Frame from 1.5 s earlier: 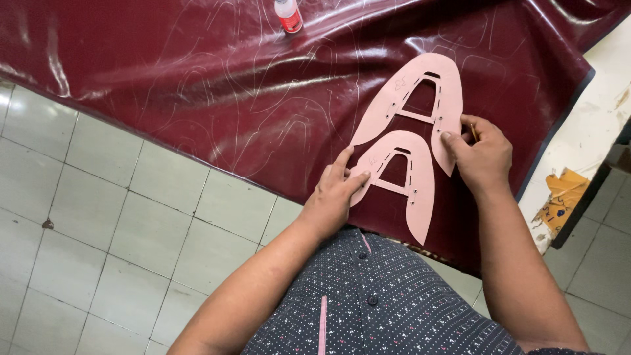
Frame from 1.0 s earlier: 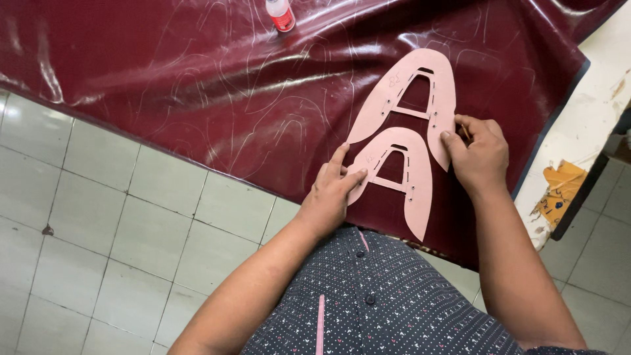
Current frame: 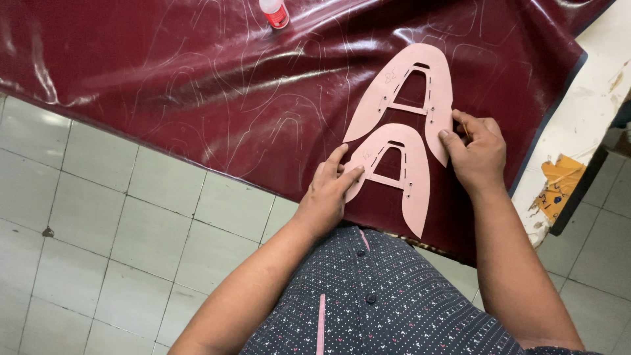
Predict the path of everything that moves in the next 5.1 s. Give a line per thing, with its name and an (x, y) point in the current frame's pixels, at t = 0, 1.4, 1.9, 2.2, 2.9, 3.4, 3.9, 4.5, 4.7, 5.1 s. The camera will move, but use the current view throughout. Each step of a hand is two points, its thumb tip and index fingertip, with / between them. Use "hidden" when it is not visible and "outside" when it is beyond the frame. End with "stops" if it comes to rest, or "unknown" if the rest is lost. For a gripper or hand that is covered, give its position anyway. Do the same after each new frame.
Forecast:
pink A-shaped shoe template: (386, 180) (385, 181) (386, 180) (386, 181) (384, 183) (377, 185) (374, 186) (381, 184) (385, 183) (384, 179)
pink A-shaped shoe template: (407, 108) (406, 107) (407, 107) (406, 107) (394, 115) stops
left hand: (345, 188)/(362, 169) (344, 187)/(361, 170) (346, 187)/(362, 169) (343, 190)/(361, 168) (348, 186)/(356, 174) (279, 257)/(279, 243) (178, 296)/(195, 287) outside (265, 282)/(261, 271) (236, 183)/(254, 181)
right hand: (444, 133)/(455, 114) (442, 133)/(454, 114) (444, 133)/(455, 115) (443, 133)/(455, 115) (421, 204)/(431, 186) (408, 212)/(420, 190) (407, 208)/(419, 187) (405, 206)/(426, 187) (408, 205)/(436, 183) (408, 199)/(437, 173)

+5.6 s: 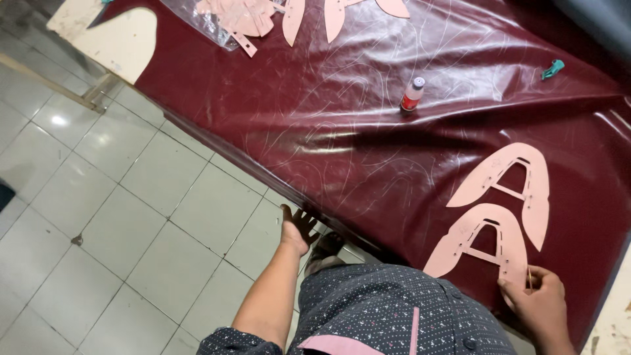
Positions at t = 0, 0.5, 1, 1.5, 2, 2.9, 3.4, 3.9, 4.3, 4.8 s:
pink A-shaped shoe template: (481, 255) (485, 255) (533, 240) (521, 230) (466, 216) (390, 134) (315, 97) stops
thin gold marking pen: (530, 280) (549, 286) (570, 292) (564, 284) hidden hidden (395, 166) (352, 106) (344, 105) (344, 105)
small teal clip: (553, 69) (553, 69) (553, 69) (553, 69) (553, 69) (553, 69) (553, 69) (553, 69) (553, 69) (542, 160)
glossy maroon leather sheet: (393, 136) (391, 135) (393, 134) (392, 115) stops
left hand: (280, 196)/(308, 198) (313, 207)/(327, 206) (310, 226)/(315, 223) (299, 218)/(298, 217) (333, 171)/(328, 149) (334, 169)/(328, 144) (326, 175)/(320, 149) (315, 176)/(308, 151) (316, 175)/(309, 152) (310, 172)/(303, 151)
right hand: (501, 279)/(522, 272) (521, 276)/(532, 279) (543, 271)/(549, 274) (538, 265)/(541, 264) (495, 241)/(500, 238) (451, 171)/(450, 170) (389, 148)/(385, 155) (356, 116)/(359, 110) (522, 78)/(535, 67) (509, 169)/(517, 165)

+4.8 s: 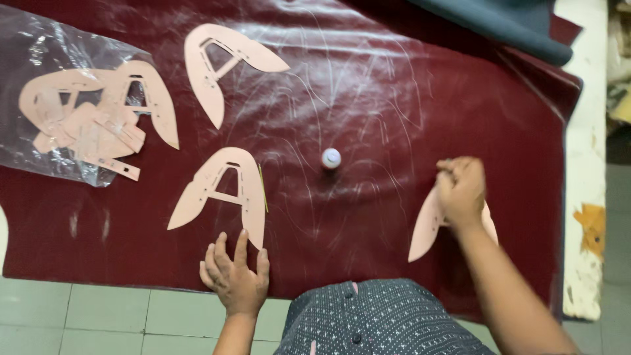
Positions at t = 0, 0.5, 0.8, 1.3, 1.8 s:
pink A-shaped shoe template: (444, 223) (527, 258) (564, 274) (576, 225) (571, 225)
small teal clip: (472, 158) (496, 236) (528, 251) (542, 231) (488, 279)
left hand: (264, 253)/(245, 235) (257, 244)/(237, 224) (255, 240)/(234, 219) (357, 274)/(341, 251) (339, 176)/(291, 151)
right hand: (447, 171)/(451, 163) (473, 244)/(486, 226) (503, 260)/(515, 241) (535, 244)/(532, 230) (483, 279)/(482, 271)

